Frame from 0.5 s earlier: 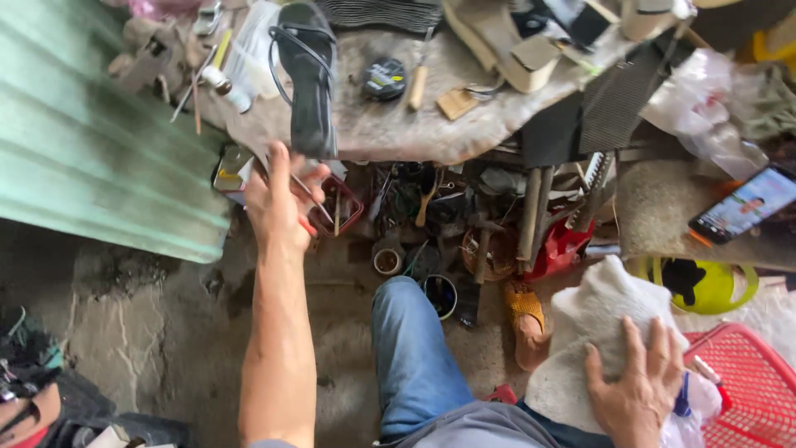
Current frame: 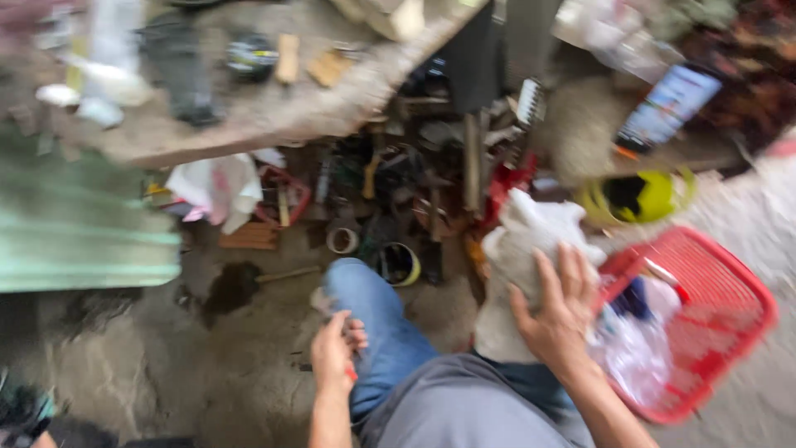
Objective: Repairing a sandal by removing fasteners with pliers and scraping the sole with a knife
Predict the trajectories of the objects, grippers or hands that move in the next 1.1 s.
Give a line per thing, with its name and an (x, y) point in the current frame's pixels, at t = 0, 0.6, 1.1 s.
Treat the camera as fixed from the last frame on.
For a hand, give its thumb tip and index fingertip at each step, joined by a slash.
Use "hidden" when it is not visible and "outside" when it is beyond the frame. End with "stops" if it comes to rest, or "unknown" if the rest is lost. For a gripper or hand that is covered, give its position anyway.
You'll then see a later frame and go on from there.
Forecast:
red-handled pliers: (350, 355) (363, 299) (397, 265)
left hand: (342, 315)/(349, 314) (375, 288)/(364, 271) (404, 261)/(401, 265)
right hand: (514, 288)/(538, 255) (528, 295)/(550, 260) (551, 290)/(574, 260)

